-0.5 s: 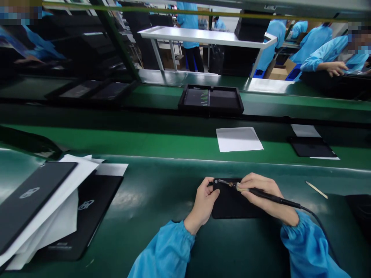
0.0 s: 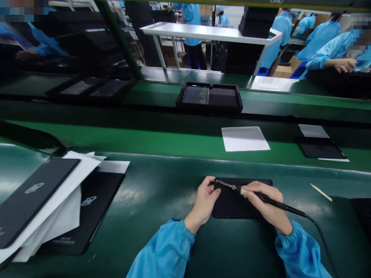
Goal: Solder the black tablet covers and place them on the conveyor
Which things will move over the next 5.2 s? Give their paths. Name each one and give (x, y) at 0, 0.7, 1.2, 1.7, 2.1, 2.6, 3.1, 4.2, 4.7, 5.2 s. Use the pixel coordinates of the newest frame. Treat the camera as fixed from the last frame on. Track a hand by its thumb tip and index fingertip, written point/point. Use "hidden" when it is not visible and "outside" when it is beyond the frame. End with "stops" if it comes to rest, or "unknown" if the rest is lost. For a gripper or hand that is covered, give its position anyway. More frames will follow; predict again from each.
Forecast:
soldering iron: (259, 196) (256, 195) (259, 204) (257, 205) (255, 208) (272, 201) (260, 175) hidden hidden (257, 172)
black tablet cover: (242, 198) (243, 199) (242, 196) (242, 195) (241, 194) (241, 194) (243, 191) (294, 147) stops
black tablet cover: (33, 195) (33, 195) (33, 195) (33, 195) (33, 195) (33, 195) (33, 195) (33, 195) (25, 204) (94, 189)
white protective sheet: (53, 201) (53, 201) (53, 201) (53, 201) (53, 201) (53, 201) (53, 201) (53, 201) (53, 201) (97, 207)
left hand: (224, 190)/(219, 183) (224, 190)/(218, 183) (224, 189)/(218, 183) (224, 189)/(217, 183) (223, 189)/(217, 182) (223, 188)/(217, 182) (224, 185)/(218, 177) (150, 182)/(147, 167) (40, 215)/(3, 197) (113, 203)/(105, 171)
right hand: (248, 193)/(244, 193) (246, 192)/(243, 193) (251, 198)/(248, 198) (247, 198)/(244, 197) (244, 200)/(242, 199) (263, 198)/(261, 187) (253, 172)/(247, 171) unknown

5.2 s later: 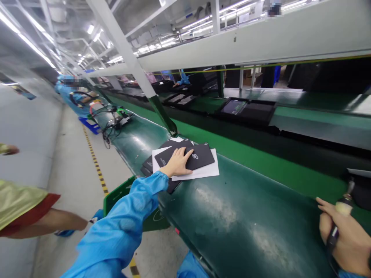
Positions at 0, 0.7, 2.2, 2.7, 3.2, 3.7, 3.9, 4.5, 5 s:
soldering iron: (340, 218) (344, 219) (361, 245) (329, 243) (321, 241) (320, 238) (324, 236) (320, 231) (323, 236)
black tablet cover: (187, 158) (278, 140) (301, 224) (300, 225) (301, 227) (301, 228) (300, 228) (300, 230) (301, 231)
white protective sheet: (190, 168) (276, 157) (294, 159) stops
left hand: (191, 171)/(193, 150) (261, 153)/(274, 131) (278, 207)/(270, 199) stops
right hand: (324, 213)/(317, 205) (332, 210)/(324, 204) (351, 240)/(341, 221) (316, 236)/(315, 230) (308, 235)/(303, 228) (309, 235)/(303, 227) (312, 233)/(306, 225) (309, 227)/(303, 222) (310, 230)/(307, 225)

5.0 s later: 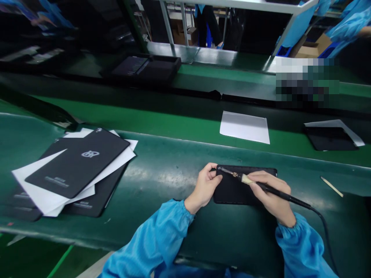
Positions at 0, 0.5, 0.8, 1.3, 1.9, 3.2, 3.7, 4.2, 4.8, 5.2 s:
soldering iron: (259, 185) (256, 184) (262, 193) (257, 193) (267, 196) hidden hidden hidden (315, 181) (315, 183)
black tablet cover: (245, 185) (244, 185) (244, 185) (244, 184) (243, 184) (280, 132) stops
black tablet cover: (81, 161) (81, 161) (81, 161) (81, 161) (81, 161) (81, 161) (86, 160) (152, 138) (203, 116) (163, 139)
white protective sheet: (68, 182) (68, 182) (68, 182) (68, 182) (68, 182) (68, 182) (68, 182) (136, 146) (176, 133) (152, 129)
left hand: (226, 177)/(220, 170) (226, 177)/(220, 170) (226, 176)/(219, 170) (226, 176)/(218, 170) (225, 175)/(218, 170) (151, 142)/(144, 124) (100, 179)/(76, 151) (155, 155)/(152, 129) (198, 133)/(202, 104) (164, 152)/(165, 127)
right hand: (251, 184)/(249, 182) (249, 184)/(247, 181) (254, 188)/(254, 185) (251, 188)/(248, 187) (259, 190)/(260, 186) unknown

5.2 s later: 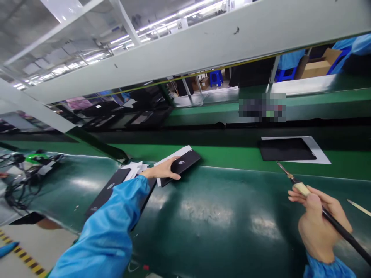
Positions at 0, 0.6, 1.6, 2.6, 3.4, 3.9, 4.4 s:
soldering iron: (313, 201) (316, 197) (284, 194) (262, 198) (251, 209) (251, 207) (250, 199)
black tablet cover: (180, 165) (207, 146) (248, 207) (243, 202) stops
white protective sheet: (173, 158) (209, 151) (253, 150) stops
left hand: (179, 176)/(181, 155) (205, 161)/(210, 139) (228, 194)/(227, 186) (226, 193)/(222, 188) stops
right hand: (310, 193)/(308, 187) (311, 189)/(310, 184) (272, 192)/(268, 191) (258, 196)/(256, 192) (246, 207)/(239, 205) (246, 207)/(239, 204) (245, 200)/(239, 198)

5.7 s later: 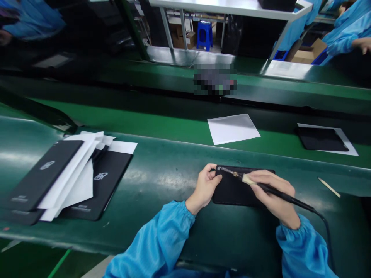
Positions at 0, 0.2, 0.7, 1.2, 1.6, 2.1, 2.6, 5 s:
soldering iron: (260, 185) (259, 193) (256, 193) (258, 200) (255, 193) (253, 193) (331, 169) hidden
black tablet cover: (243, 186) (243, 185) (243, 185) (243, 185) (243, 185) (243, 185) (245, 168) hidden
black tablet cover: (45, 172) (45, 172) (45, 172) (45, 172) (45, 172) (45, 172) (45, 172) (100, 156)
white protective sheet: (65, 176) (65, 176) (65, 176) (65, 176) (65, 176) (65, 176) (65, 176) (122, 162)
left hand: (225, 176)/(219, 171) (225, 176)/(218, 170) (225, 176)/(218, 170) (225, 176)/(218, 170) (226, 176)/(219, 170) (226, 176)/(219, 170) (220, 161)/(214, 156) (114, 169)/(99, 140)
right hand: (251, 185)/(249, 182) (252, 189)/(252, 186) (249, 190)/(247, 187) (250, 196)/(250, 192) (249, 193)/(244, 189) (248, 195)/(242, 191) (342, 167)/(319, 160) unknown

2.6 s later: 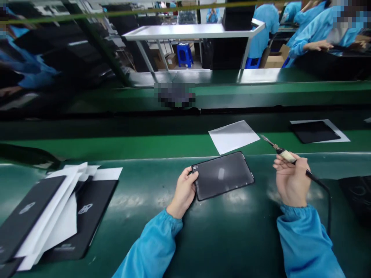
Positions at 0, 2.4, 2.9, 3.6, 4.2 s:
soldering iron: (296, 162) hidden hidden (278, 170) (261, 171)
black tablet cover: (223, 175) hidden hidden (263, 138) (263, 138)
black tablet cover: (24, 214) (82, 190) (150, 145) (178, 149) (222, 173)
white protective sheet: (46, 217) (107, 191) (159, 154) (179, 137) (179, 137)
left hand: (201, 172)/(197, 168) (100, 199)/(82, 173) (145, 162)/(145, 136) (183, 171)/(183, 152) (229, 193)/(223, 172)

